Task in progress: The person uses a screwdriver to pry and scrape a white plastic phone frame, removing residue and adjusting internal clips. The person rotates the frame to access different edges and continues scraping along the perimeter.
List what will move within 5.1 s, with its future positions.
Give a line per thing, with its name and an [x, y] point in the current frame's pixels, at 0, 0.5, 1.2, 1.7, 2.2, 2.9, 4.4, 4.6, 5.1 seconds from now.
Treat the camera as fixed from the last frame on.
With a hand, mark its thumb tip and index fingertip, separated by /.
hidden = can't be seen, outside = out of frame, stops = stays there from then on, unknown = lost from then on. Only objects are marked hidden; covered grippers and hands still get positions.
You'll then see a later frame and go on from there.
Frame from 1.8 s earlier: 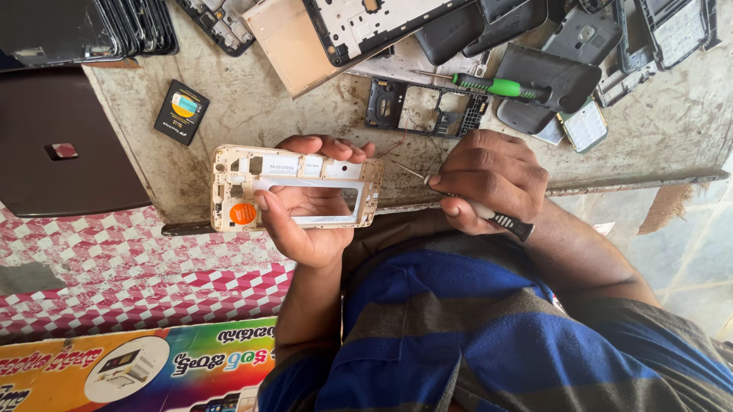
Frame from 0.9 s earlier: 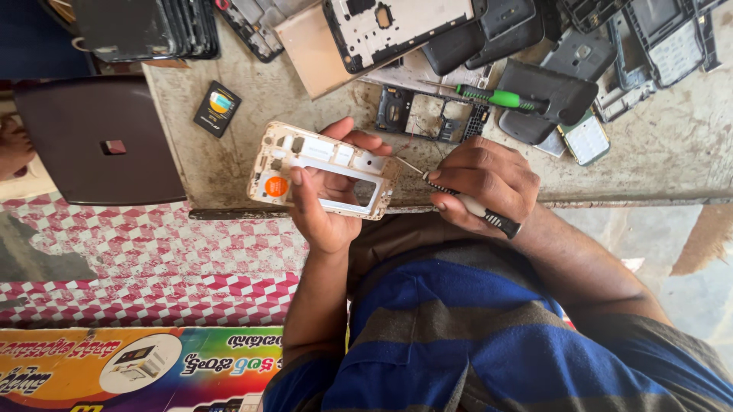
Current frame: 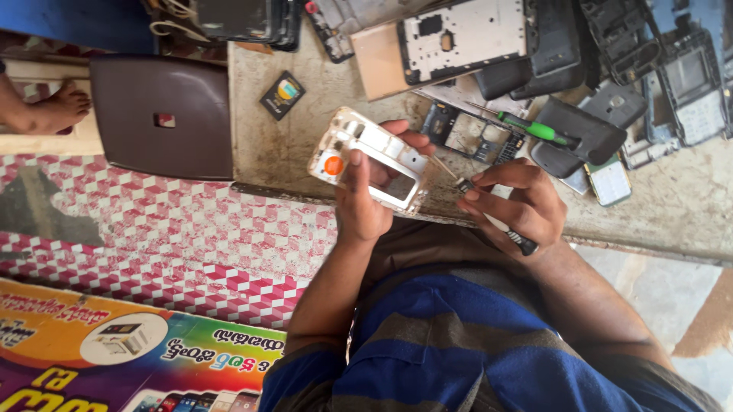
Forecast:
white plastic phone frame: [370, 161] [389, 191] [346, 181] [347, 175] [347, 176] [345, 168] [344, 170] [349, 171] [358, 166]
black and white screwdriver: [486, 208] [492, 170] [454, 159] [469, 147] [467, 151] [464, 153] [463, 162] [468, 163] [521, 219]
left hand: [354, 153]/[400, 126] [384, 218]/[420, 145] [335, 190]/[366, 136] [334, 176]/[365, 132] [332, 176]/[364, 133] [331, 168]/[362, 126] [328, 170]/[360, 127] [335, 172]/[363, 131] [349, 175]/[380, 133]
right hand: [459, 203]/[475, 196] [462, 175]/[465, 172] [439, 169]/[432, 167] [453, 157]/[448, 149] [448, 157]/[444, 149] [445, 158]/[439, 150] [443, 162]/[442, 157] [447, 165]/[443, 157] [500, 218]/[491, 185]

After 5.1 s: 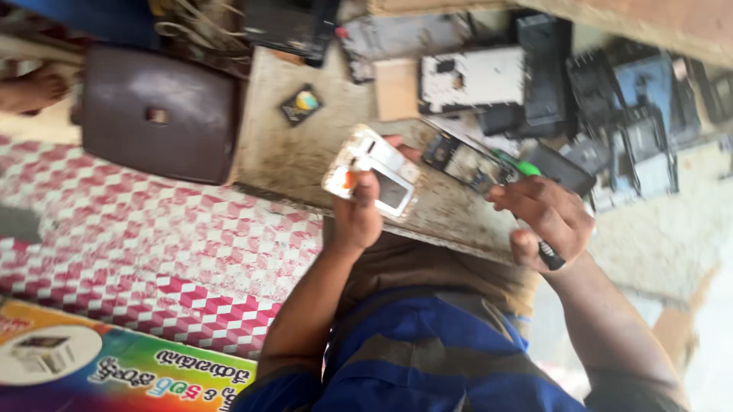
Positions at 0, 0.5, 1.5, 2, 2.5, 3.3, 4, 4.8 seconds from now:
white plastic phone frame: [371, 173] [389, 167] [361, 166] [358, 166] [356, 164] [373, 164] [365, 163] [386, 162]
black and white screwdriver: [529, 232] [493, 247] [515, 226] [503, 220] [504, 194] [490, 211] [480, 232] [521, 186]
left hand: [365, 180]/[391, 143] [392, 163]/[403, 135] [344, 153]/[372, 130] [343, 148]/[368, 127] [336, 148]/[363, 123] [363, 155]/[387, 133] [344, 156]/[377, 135] [389, 158]/[396, 140]
right hand: [511, 230]/[500, 199] [469, 235]/[475, 221] [498, 209]/[505, 196] [481, 219]/[489, 200] [478, 211]/[482, 195] [480, 214]/[468, 200] [457, 217]/[466, 209] [487, 197]/[583, 160]

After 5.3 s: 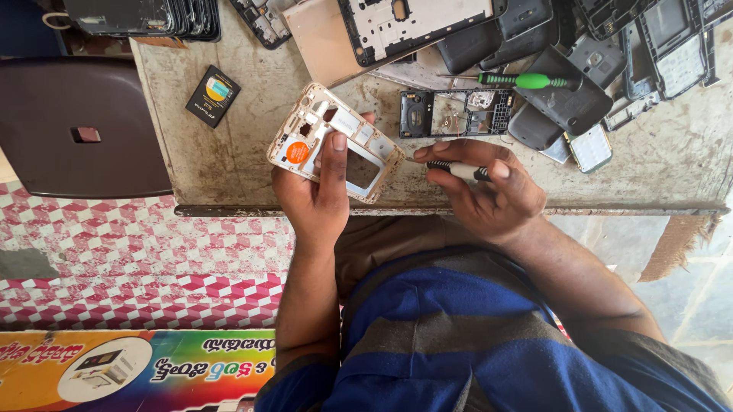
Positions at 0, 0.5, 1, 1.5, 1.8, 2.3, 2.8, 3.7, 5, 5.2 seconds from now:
white plastic phone frame: [336, 144] [334, 141] [332, 139] [333, 140] [332, 141] [337, 144] [351, 178] [355, 190] stops
black and white screwdriver: [458, 169] [456, 174] [445, 184] [458, 190] [451, 179] [456, 174] [443, 169] [449, 165] [439, 171] [440, 171]
left hand: [339, 136]/[339, 113] [335, 132]/[339, 112] [330, 130]/[330, 101] [332, 130]/[333, 101] [332, 131]/[333, 106] [341, 141]/[336, 112] [372, 175]/[314, 144] [377, 190]/[319, 161] [367, 184]/[314, 152] [367, 186]/[311, 151]
right hand: [432, 172]/[492, 167] [429, 170]/[478, 173] [425, 170]/[461, 190] [439, 177]/[458, 180] [441, 164]/[455, 169] [464, 171]/[431, 163] [428, 161]/[445, 175] [429, 156]/[470, 167] [417, 161]/[443, 180] [422, 161]/[442, 180]

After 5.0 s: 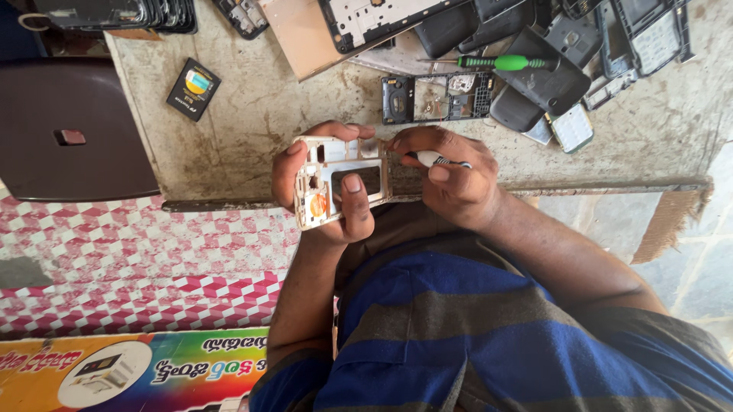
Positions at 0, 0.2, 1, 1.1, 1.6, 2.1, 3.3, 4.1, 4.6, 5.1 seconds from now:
right hand: [406, 150]/[432, 167] [411, 150]/[431, 166] [444, 165]/[423, 173] [471, 148]/[450, 172] [474, 135]/[447, 169] [463, 131]/[442, 167] [429, 160]/[433, 186] [429, 168]/[429, 190] [425, 164]/[425, 185] [421, 163]/[425, 186]

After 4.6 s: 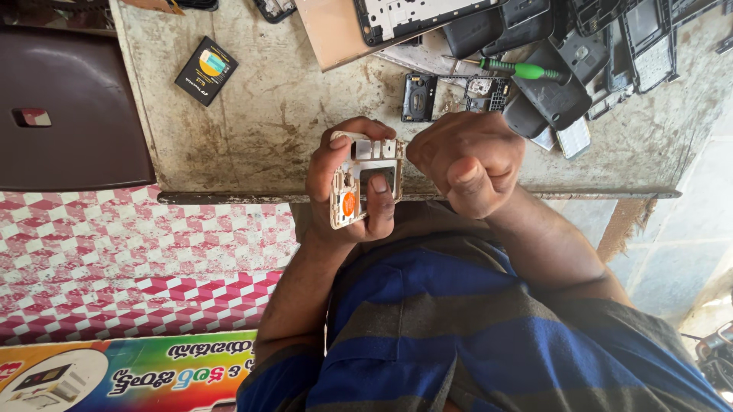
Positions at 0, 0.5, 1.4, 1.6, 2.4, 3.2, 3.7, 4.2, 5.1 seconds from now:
right hand: [471, 169]/[450, 189] [468, 169]/[451, 190] [467, 166]/[450, 188] [474, 162]/[457, 187] [472, 173]/[456, 200] [483, 179]/[460, 199] [488, 186]/[461, 205] [487, 182]/[463, 202] [473, 161]/[449, 184]

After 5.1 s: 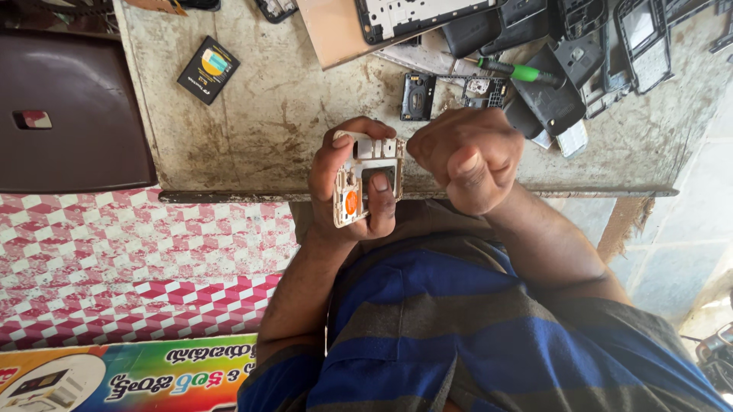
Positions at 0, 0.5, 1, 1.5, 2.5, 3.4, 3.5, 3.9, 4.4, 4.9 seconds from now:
right hand: [471, 154]/[449, 180] [467, 152]/[451, 182] [474, 162]/[450, 187] [488, 174]/[466, 202] [478, 154]/[454, 186] [482, 170]/[463, 193] [490, 178]/[464, 202] [495, 181]/[469, 204] [456, 160]/[448, 192] [474, 152]/[451, 182]

